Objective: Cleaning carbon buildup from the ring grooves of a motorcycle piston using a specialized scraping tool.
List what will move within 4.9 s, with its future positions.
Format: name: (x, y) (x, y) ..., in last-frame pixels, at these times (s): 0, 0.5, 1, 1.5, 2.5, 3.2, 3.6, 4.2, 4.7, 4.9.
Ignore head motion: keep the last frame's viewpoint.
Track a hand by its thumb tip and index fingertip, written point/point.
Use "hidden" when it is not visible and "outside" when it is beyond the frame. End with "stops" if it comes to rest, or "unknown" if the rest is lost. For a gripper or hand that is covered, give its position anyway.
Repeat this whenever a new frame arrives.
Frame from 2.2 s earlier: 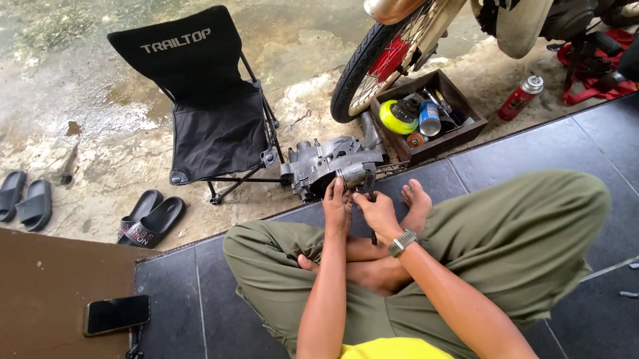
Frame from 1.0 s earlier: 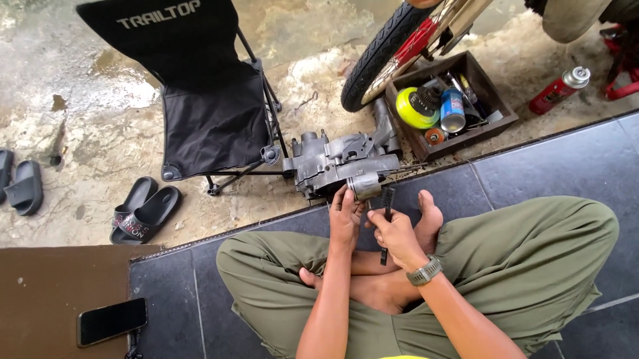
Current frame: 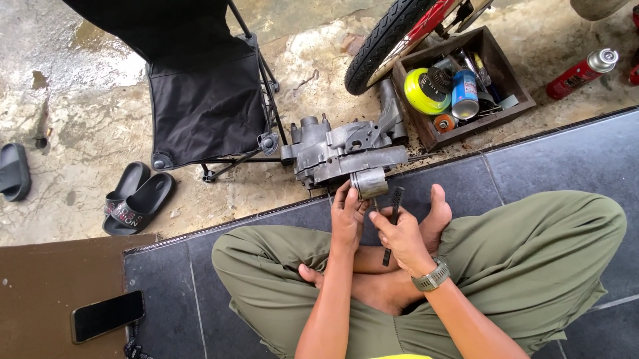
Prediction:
silver motorcycle piston: (369, 183) (370, 183) (370, 183) (370, 183) (369, 199) (370, 202) (368, 189) (404, 170) (411, 177) (402, 192)
black cleaning brush: (393, 221) (394, 222) (395, 223) (396, 222) (409, 232) (419, 234) (480, 211) (535, 98) (469, 144) (432, 170)
thin metal scraping tool: (376, 206) (375, 206) (377, 206) (378, 206) (384, 221) (389, 223) (427, 202) (503, 103) (514, 103) (514, 103)
left hand: (353, 188)/(354, 179) (353, 189)/(354, 179) (354, 188)/(353, 178) (353, 190)/(353, 180) (353, 211)/(351, 184) (355, 220)/(353, 189) (356, 201)/(352, 181) (395, 177)/(388, 162) (406, 184)/(393, 171) (403, 199)/(389, 182)
right hand: (373, 214)/(379, 215) (372, 210)/(377, 214) (374, 215)/(380, 215) (376, 213)/(383, 213) (382, 228)/(386, 230) (391, 233)/(388, 225) (452, 214)/(451, 213) (513, 87)/(529, 102) (452, 146)/(445, 142) (432, 175)/(425, 166)

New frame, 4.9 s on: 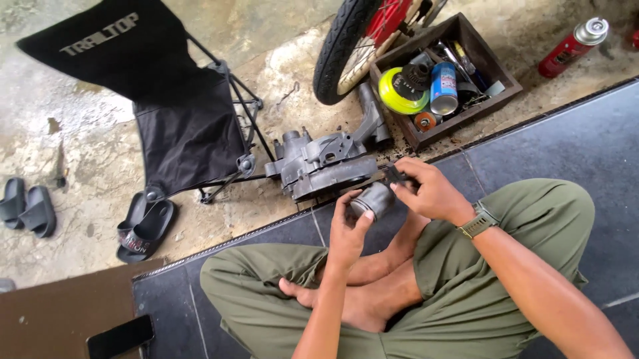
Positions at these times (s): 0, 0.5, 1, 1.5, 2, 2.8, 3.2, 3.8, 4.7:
silver motorcycle piston: (372, 202) (334, 228) (315, 228) (299, 196) (293, 162) (297, 156) stops
black cleaning brush: (399, 177) (355, 219) (330, 215) (318, 169) (309, 135) (312, 135) (317, 128) (313, 137) (320, 124)
left hand: (371, 210)/(360, 192) (312, 218)/(325, 205) (282, 224)/(301, 205) (271, 188)/(293, 169) (262, 152)/(287, 141) (272, 145)/(297, 139) stops
right hand: (400, 182)/(392, 174) (351, 222)/(348, 214) (323, 224)/(323, 226) (318, 181)/(320, 180) (308, 142)/(308, 142) (306, 148)/(306, 149) (313, 138)/(314, 139) (307, 148)/(308, 148) (318, 134)/(317, 135)

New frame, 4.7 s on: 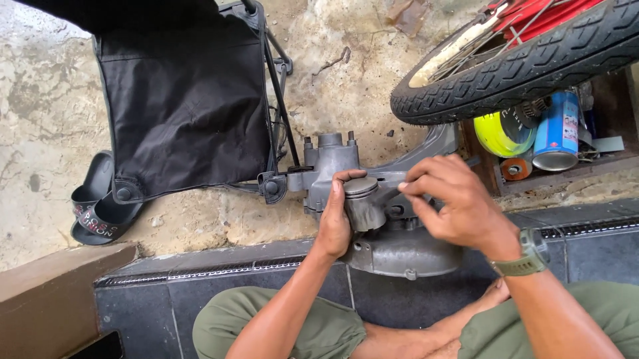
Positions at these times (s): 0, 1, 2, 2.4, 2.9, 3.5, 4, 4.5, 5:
black cleaning brush: (415, 182) (417, 182) (404, 196) (407, 194) (421, 183) (418, 184) (419, 187) (408, 197) (426, 182)
left hand: (333, 182)/(362, 173) (338, 183)/(359, 169) (337, 180)/(363, 170) (335, 181)/(364, 171) (337, 180)/(365, 171) (336, 182)/(362, 172) (337, 181)/(365, 172) (335, 185)/(359, 171) (346, 184)/(366, 170)
right hand: (407, 195)/(408, 199) (414, 189)/(411, 196) (395, 211)/(393, 215) (398, 209)/(396, 214) (410, 197)/(412, 201) (406, 199)/(409, 204) (402, 200)/(407, 209) (397, 213)/(400, 218) (411, 198)/(413, 202)

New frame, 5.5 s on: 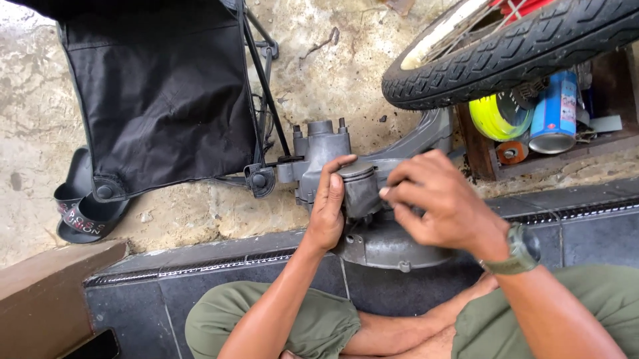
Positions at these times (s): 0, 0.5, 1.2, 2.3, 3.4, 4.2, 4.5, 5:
black cleaning brush: (407, 182) (422, 167) (423, 169) (426, 171) (430, 174) (417, 188) (421, 183) (411, 188)
left hand: (336, 175)/(355, 156) (340, 176)/(361, 158) (332, 178)/(348, 151) (388, 210)/(361, 153) (390, 209)/(370, 160) (387, 210)/(374, 165) (389, 211)/(375, 164) (382, 209)/(374, 165)
right hand: (391, 202)/(391, 206) (405, 180)/(407, 184) (408, 180)/(407, 183) (400, 180)/(409, 184) (399, 185)/(408, 192) (384, 201)/(395, 208) (386, 198)/(398, 207) (381, 203)/(393, 211)

